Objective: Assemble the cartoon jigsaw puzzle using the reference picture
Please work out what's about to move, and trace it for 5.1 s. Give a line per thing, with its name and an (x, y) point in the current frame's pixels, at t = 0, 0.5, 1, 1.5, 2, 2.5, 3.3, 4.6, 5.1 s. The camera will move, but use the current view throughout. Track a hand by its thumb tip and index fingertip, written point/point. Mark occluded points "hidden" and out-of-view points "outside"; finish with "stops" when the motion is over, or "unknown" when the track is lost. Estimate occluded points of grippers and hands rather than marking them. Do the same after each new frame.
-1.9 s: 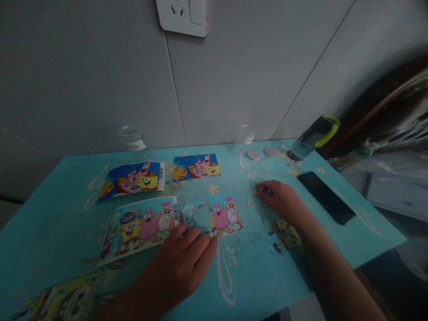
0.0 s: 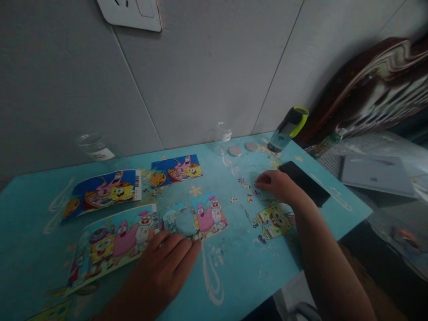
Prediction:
pinkish small jigsaw piece: (257, 193) (243, 200) (223, 210) (195, 225) (196, 232) (196, 238) (201, 248) hidden hidden
left hand: (189, 255)/(199, 246) (202, 261)/(202, 257) (199, 255)/(197, 258) (195, 240)/(193, 227) (194, 238)/(192, 230) (192, 243)/(195, 242) (199, 252)/(199, 249) (191, 252)/(189, 256) (207, 285)/(197, 295)
right hand: (256, 184)/(257, 184) (256, 195)/(261, 194) unknown

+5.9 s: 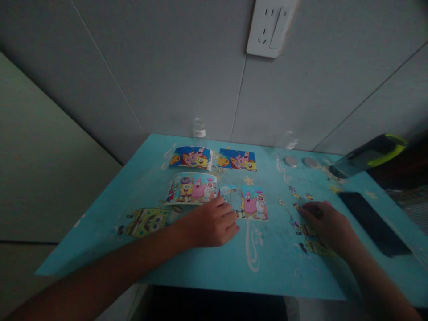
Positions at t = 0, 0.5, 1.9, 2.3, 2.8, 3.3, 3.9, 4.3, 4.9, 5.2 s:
yellow patterned jigsaw piece: (298, 207) (294, 208) (238, 210) (240, 208) stops
left hand: (236, 226)/(228, 227) (231, 228)/(222, 232) (231, 225)/(237, 217) (232, 225)/(240, 215) (232, 224)/(241, 214) (231, 223)/(241, 215) (229, 224)/(241, 215) (230, 223)/(242, 214) (227, 222)/(242, 215) (226, 221)/(243, 215)
right hand: (301, 210)/(303, 210) (295, 208)/(297, 210) (243, 205)/(240, 204) (246, 207)/(240, 205) (247, 209)/(241, 207) (246, 209)/(238, 204) (248, 210)/(240, 205) (249, 214)/(243, 212) (252, 226)/(244, 223) (287, 259)/(272, 247)

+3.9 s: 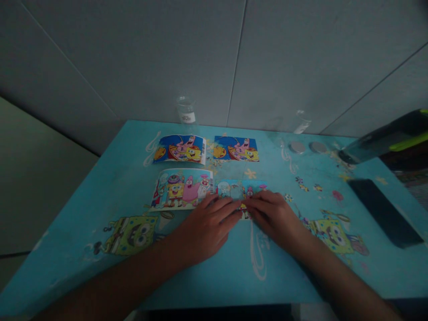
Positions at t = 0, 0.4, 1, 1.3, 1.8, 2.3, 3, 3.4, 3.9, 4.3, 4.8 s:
white and yellow jigsaw piece: (289, 198) (289, 198) (289, 198) (289, 198) (287, 193) (241, 197) (241, 196) (241, 196) (242, 194) (244, 194) (249, 190)
right hand: (250, 209)/(241, 204) (252, 214)/(245, 211) (257, 231)/(248, 227) (299, 268)/(282, 254) (290, 197)/(288, 193) (245, 197)/(243, 202) (246, 197)/(244, 196) (246, 199)/(241, 198) (249, 196)/(246, 199) (252, 197)/(248, 200) (258, 194)/(246, 188)

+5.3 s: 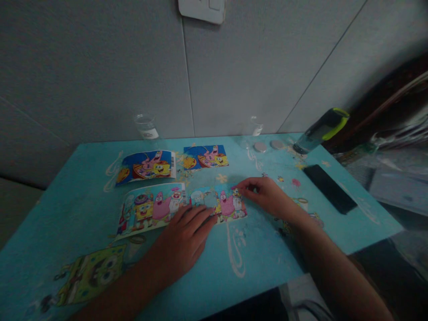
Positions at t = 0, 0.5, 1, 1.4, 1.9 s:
white and yellow jigsaw piece: (235, 190) (242, 192) (257, 205) stops
right hand: (241, 191)/(236, 191) (246, 192)/(242, 193) (290, 176)/(287, 175) (282, 180)/(281, 179) (282, 181)/(279, 180)

